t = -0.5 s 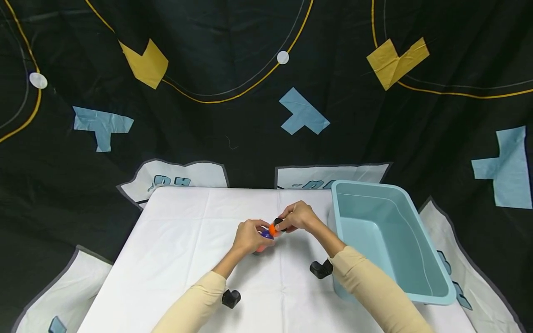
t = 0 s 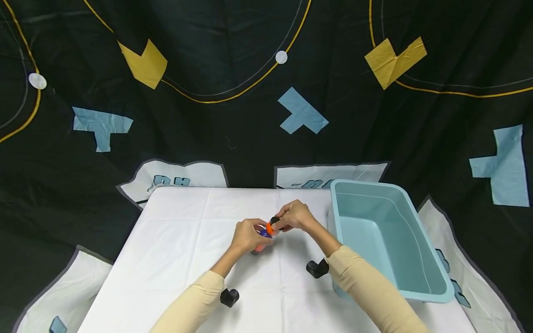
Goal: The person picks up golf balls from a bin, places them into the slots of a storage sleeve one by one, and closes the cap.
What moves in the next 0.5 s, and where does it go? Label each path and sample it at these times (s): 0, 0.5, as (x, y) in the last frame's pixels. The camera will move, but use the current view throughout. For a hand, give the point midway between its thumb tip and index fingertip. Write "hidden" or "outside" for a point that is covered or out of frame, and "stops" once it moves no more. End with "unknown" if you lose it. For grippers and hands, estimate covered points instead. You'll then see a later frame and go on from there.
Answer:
golf ball sleeve with black ends: (264, 236) (255, 229)
orange golf ball: (271, 228) (258, 223)
left hand: (272, 235) (259, 227)
right hand: (276, 223) (291, 224)

